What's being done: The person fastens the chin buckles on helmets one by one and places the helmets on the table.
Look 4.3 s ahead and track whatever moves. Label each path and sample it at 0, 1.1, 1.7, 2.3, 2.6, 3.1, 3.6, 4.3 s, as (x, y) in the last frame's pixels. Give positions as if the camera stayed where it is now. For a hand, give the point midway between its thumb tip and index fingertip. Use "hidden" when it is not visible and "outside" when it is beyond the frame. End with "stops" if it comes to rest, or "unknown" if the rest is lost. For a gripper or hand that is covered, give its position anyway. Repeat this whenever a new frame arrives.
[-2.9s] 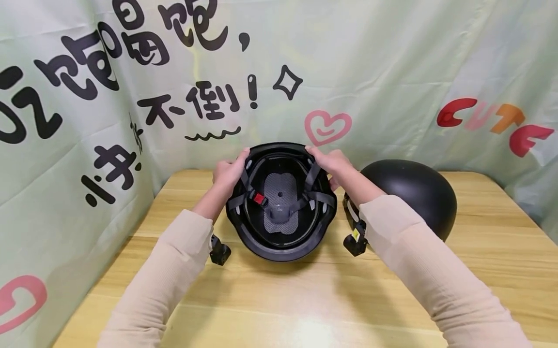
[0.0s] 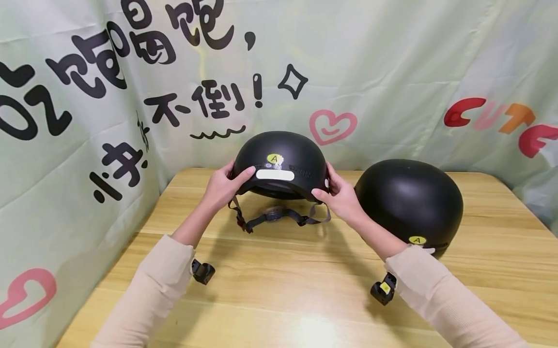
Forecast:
black helmet: (280, 166) (278, 203) (280, 215) (279, 214) (278, 211) (274, 207) stops
left hand: (250, 164) (245, 208) (249, 225) (250, 225) (249, 222) (247, 219) (245, 215) (241, 197)
right hand: (324, 174) (319, 217) (320, 231) (317, 230) (313, 226) (310, 222) (306, 217) (319, 209)

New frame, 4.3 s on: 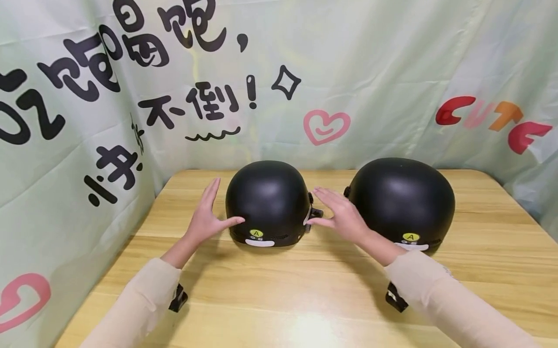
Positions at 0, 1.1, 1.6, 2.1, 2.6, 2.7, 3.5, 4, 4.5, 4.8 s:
left hand: (236, 198) (283, 182) (332, 194) (358, 207) (364, 219) (363, 221) (375, 229) (372, 225) (369, 217) (370, 212)
right hand: (314, 208) (394, 182) (418, 192) (443, 203) (455, 217) (452, 220) (446, 230) (446, 228) (451, 225) (453, 218)

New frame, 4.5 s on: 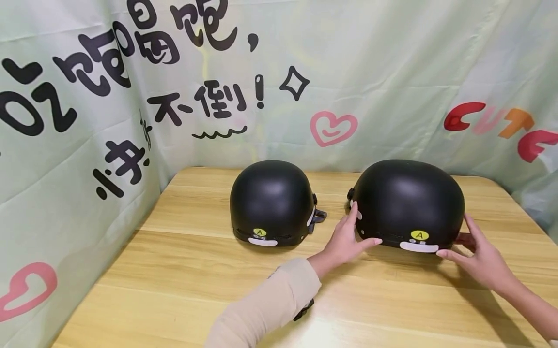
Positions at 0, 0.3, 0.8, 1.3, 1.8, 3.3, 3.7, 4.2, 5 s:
black helmet: (408, 206) (408, 200) (409, 193) (409, 184) (410, 175) (411, 171) (412, 170) (412, 170) (406, 185)
left hand: (374, 220) (375, 215) (376, 208) (374, 197) (373, 187) (371, 171) (369, 173) (369, 173) (365, 171)
right hand: (457, 231) (459, 224) (462, 216) (463, 204) (465, 192) (476, 182) (480, 182) (479, 176) (475, 176)

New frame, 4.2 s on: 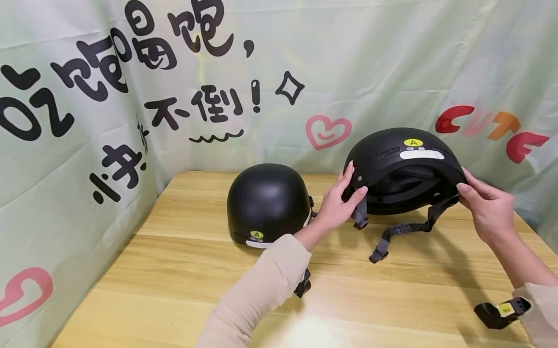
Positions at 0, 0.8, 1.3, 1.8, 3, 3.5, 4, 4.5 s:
black helmet: (405, 171) (400, 186) (398, 192) (398, 199) (389, 193) stops
left hand: (364, 175) (360, 172) (358, 174) (356, 178) (354, 185) (353, 188) stops
right hand: (469, 176) (465, 176) (460, 174) (450, 176) (448, 179) (443, 179) (438, 185) (439, 189)

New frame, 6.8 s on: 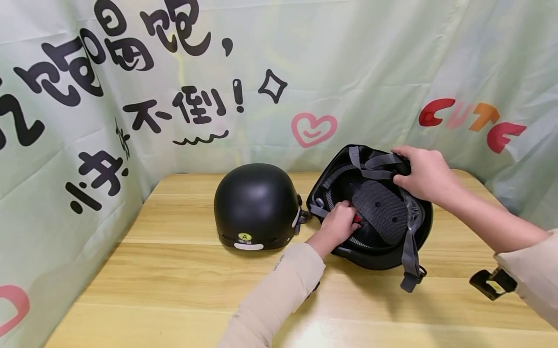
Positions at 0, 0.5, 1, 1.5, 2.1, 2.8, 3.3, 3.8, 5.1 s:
black helmet: (372, 207) (369, 209) (370, 209) (374, 207) (378, 203) (385, 202) (384, 199) (378, 194) (378, 195)
left hand: (362, 223) (365, 225) (368, 219) (368, 207) (363, 191) (366, 176) (367, 171) (359, 178) (354, 180)
right hand: (399, 162) (395, 165) (396, 163) (403, 162) (419, 165) (437, 178) (437, 183) (430, 183) (403, 224)

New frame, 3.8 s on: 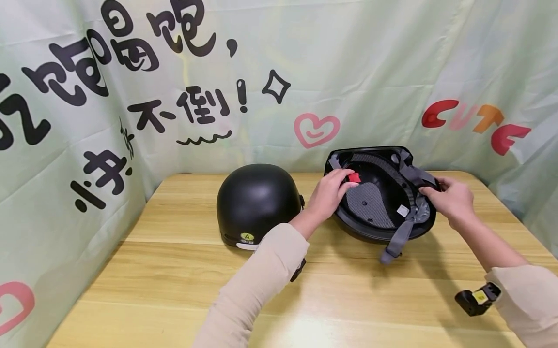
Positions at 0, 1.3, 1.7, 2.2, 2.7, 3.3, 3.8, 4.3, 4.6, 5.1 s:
right hand: (434, 184) (407, 223) (402, 258) (399, 259) (387, 269) (387, 235) (388, 196) (378, 186) (376, 178) (372, 183)

